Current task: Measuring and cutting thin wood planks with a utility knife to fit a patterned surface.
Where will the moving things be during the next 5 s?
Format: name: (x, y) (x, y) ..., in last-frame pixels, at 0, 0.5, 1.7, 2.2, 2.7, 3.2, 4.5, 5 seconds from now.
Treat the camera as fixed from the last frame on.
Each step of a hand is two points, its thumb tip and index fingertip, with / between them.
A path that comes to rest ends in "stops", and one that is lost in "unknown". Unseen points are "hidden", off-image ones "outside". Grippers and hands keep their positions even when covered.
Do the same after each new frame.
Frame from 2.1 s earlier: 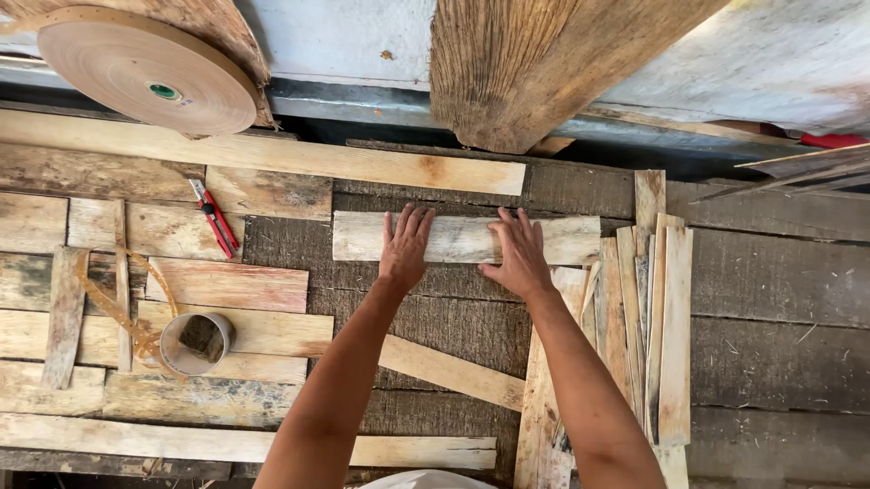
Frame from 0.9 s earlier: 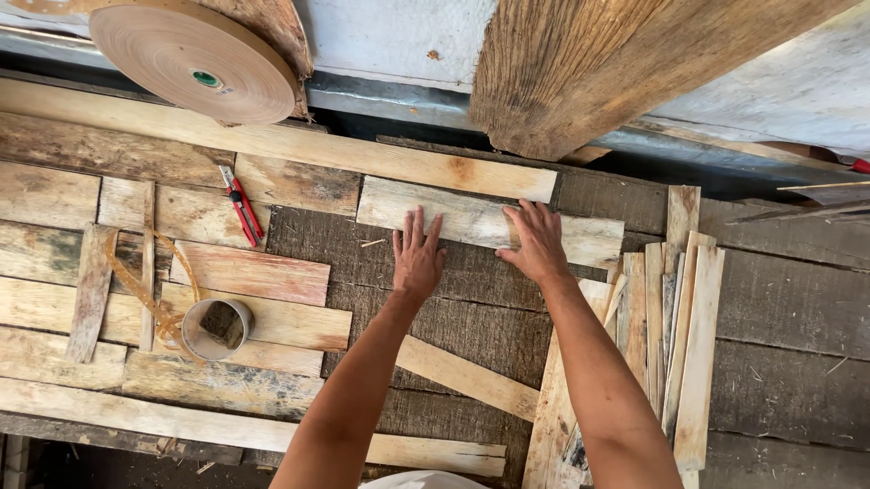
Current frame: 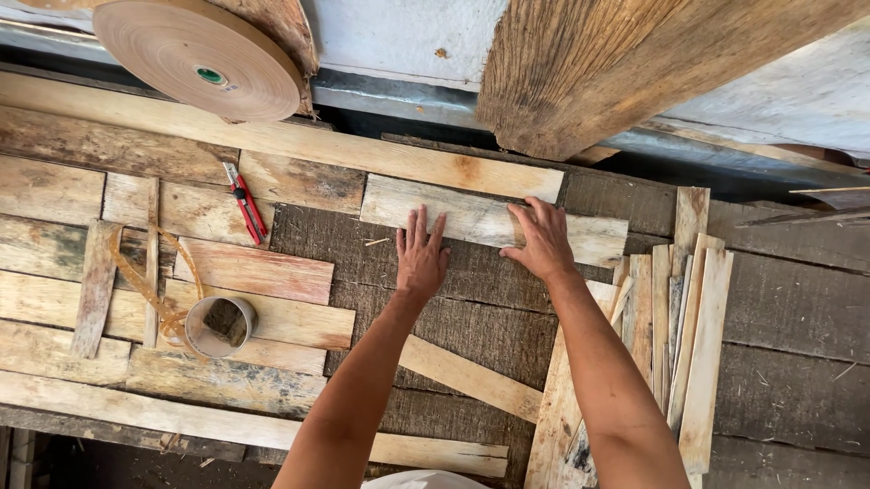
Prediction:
pale grey-streaked wood plank: (493, 221) (496, 226) (500, 222) (497, 226) (466, 263) (476, 292) (490, 231) (493, 218)
left hand: (445, 248)/(441, 211) (446, 248)/(441, 212) (447, 250)/(440, 213) (450, 231)/(432, 223) (452, 279)/(452, 282) (443, 308)/(433, 275) (441, 248)/(470, 208) (445, 248)/(454, 205)
right hand: (500, 260)/(512, 205) (503, 264)/(521, 198) (508, 257)/(525, 200) (505, 273)/(533, 206) (464, 312)/(505, 268) (461, 333)/(458, 329) (497, 267)/(505, 221) (499, 254)/(503, 205)

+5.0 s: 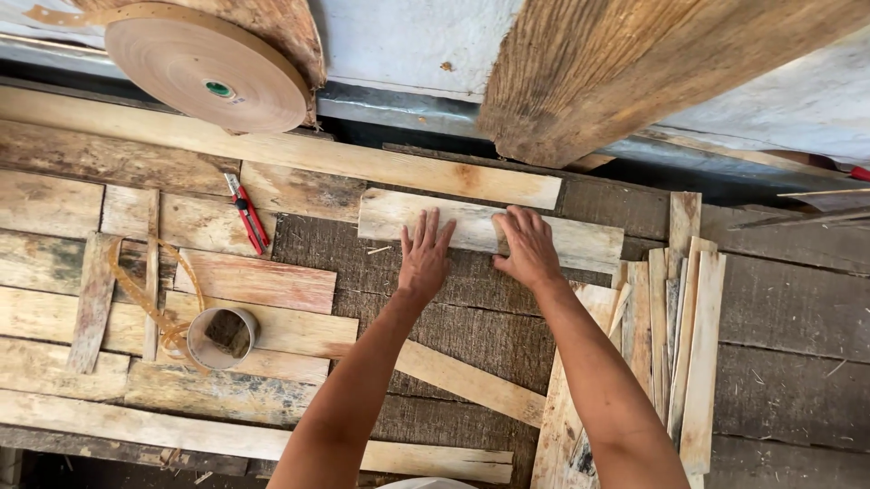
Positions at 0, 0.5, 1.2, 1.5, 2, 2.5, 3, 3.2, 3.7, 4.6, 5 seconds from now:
left hand: (443, 260)/(451, 217) (448, 263)/(442, 226) (447, 262)/(441, 225) (447, 263)/(442, 225) (447, 263)/(441, 226) (446, 264)/(441, 228) (447, 263)/(443, 227) (447, 264)/(441, 228) (446, 265)/(440, 228) (423, 343)/(411, 308) (420, 345)/(410, 308)
right hand: (495, 264)/(499, 217) (495, 261)/(499, 214) (494, 260)/(498, 214) (494, 259)/(499, 217) (495, 253)/(499, 219) (502, 253)/(499, 225) (505, 253)/(504, 226) (503, 253)/(501, 227) (502, 256)/(501, 226) (463, 337)/(469, 302) (461, 346)/(468, 305)

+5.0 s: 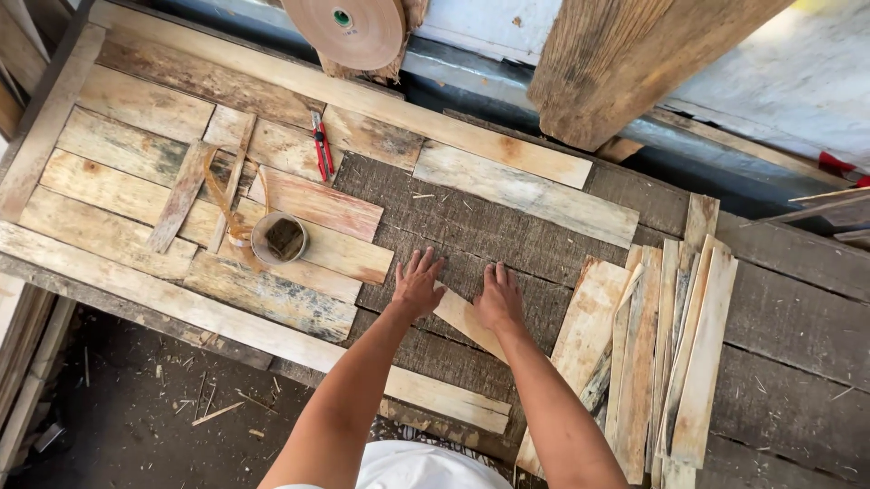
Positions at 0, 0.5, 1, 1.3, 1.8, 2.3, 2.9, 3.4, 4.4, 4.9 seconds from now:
red utility knife: (322, 147) (322, 147) (322, 147) (323, 141) (328, 150) (432, 188) (451, 179) stops
left hand: (444, 290)/(441, 257) (406, 248)/(408, 235) (353, 183)/(345, 167) (345, 157)/(318, 137) (341, 163)/(320, 148) (421, 200)/(421, 182) (430, 193)/(443, 169) (418, 192)/(443, 172) (417, 194)/(444, 172) (426, 190)/(445, 172)
right hand: (479, 298)/(492, 264) (446, 239)/(455, 234) (428, 206)/(427, 200) (425, 193)/(427, 193) (444, 128)/(448, 122) (435, 186)/(430, 190) (445, 192)/(469, 172) (439, 191)/(463, 170) (437, 199)/(465, 175) (435, 202)/(462, 179)

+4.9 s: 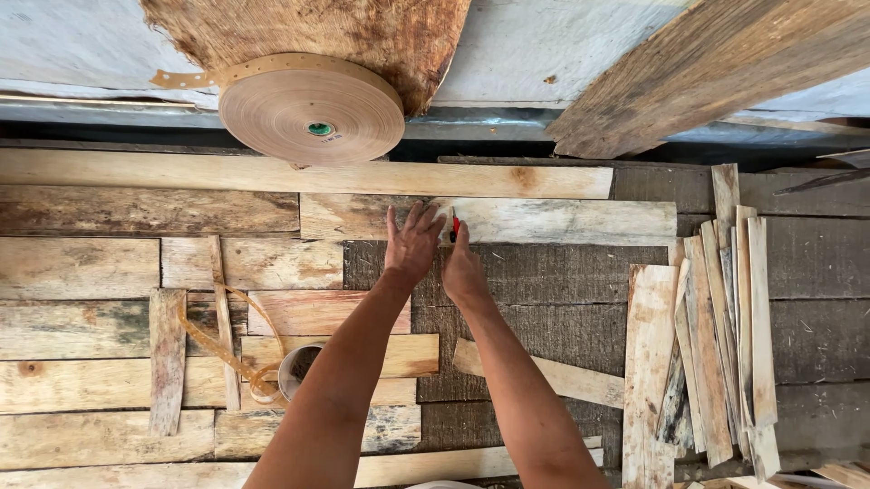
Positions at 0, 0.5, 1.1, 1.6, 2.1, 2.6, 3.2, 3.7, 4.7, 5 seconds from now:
red utility knife: (455, 232) (456, 241) (458, 274) (460, 231) (454, 228) (454, 229) (451, 235) (451, 246) hidden hidden
right hand: (450, 258)/(470, 221) (450, 268)/(471, 233) (451, 297)/(470, 261) (459, 249)/(472, 211) (454, 243)/(467, 205) (455, 244)/(465, 203) (454, 251)/(464, 212) (450, 267)/(464, 223) (451, 292)/(465, 253) (452, 302)/(466, 261)

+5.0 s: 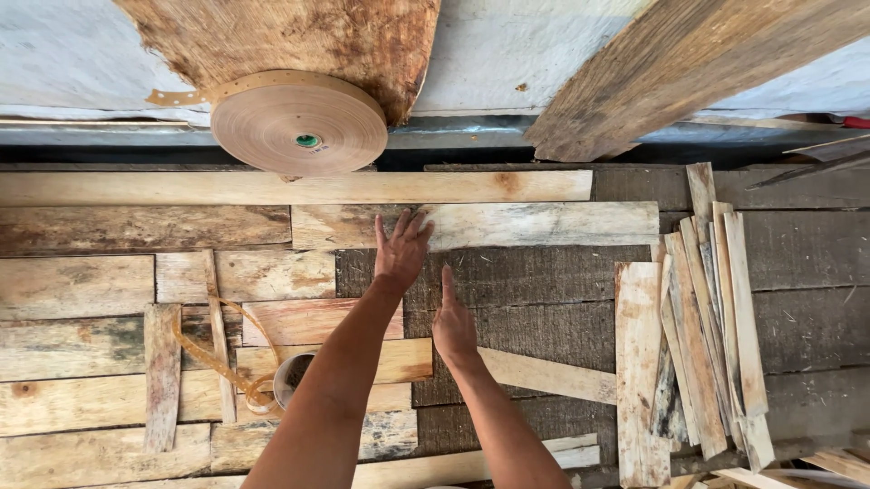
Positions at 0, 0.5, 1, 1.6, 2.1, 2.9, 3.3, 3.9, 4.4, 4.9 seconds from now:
pale grey-streaked wood plank: (538, 224) (538, 224) (537, 223) (541, 249) stops
red utility knife: hidden (510, 246) (514, 249) (494, 281) (464, 282) (450, 268) (449, 266) (445, 267) (446, 273) hidden
left hand: (424, 244)/(431, 221) (433, 255)/(431, 233) (434, 251)/(419, 244) (431, 280)/(424, 264) (425, 287)/(426, 258) (428, 294)/(431, 254) stops
right hand: (443, 307)/(454, 266) (500, 249)/(500, 248) (504, 252)/(509, 258) (486, 290)/(489, 292) (465, 299)/(473, 263) (450, 288)/(458, 250) (449, 283)/(457, 246) (443, 284)/(455, 247) (446, 289)/(456, 253) (447, 298)/(455, 261)

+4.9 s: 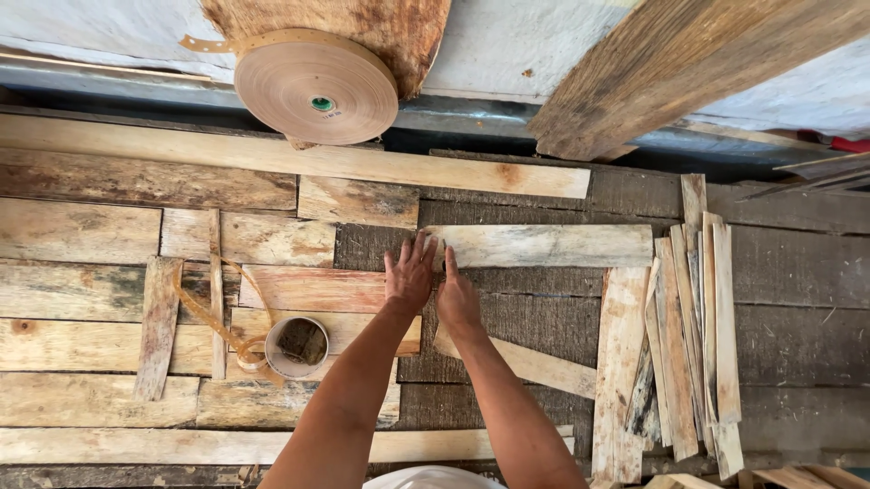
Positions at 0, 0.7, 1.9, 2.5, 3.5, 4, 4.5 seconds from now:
red utility knife: hidden hidden (472, 248) (480, 239) (475, 238) (460, 252) (423, 253)
left hand: (430, 280)/(434, 237) (423, 275)/(433, 236) (420, 270)/(431, 234) (429, 238)/(413, 232) (414, 240)/(410, 240) (420, 242)/(420, 245) (428, 261)/(428, 271)
right hand: (444, 281)/(455, 245) (443, 304)/(456, 269) (467, 255)/(474, 253) (473, 246)/(479, 246) (469, 246)/(474, 242) (455, 267)/(460, 256) (448, 280)/(448, 251)

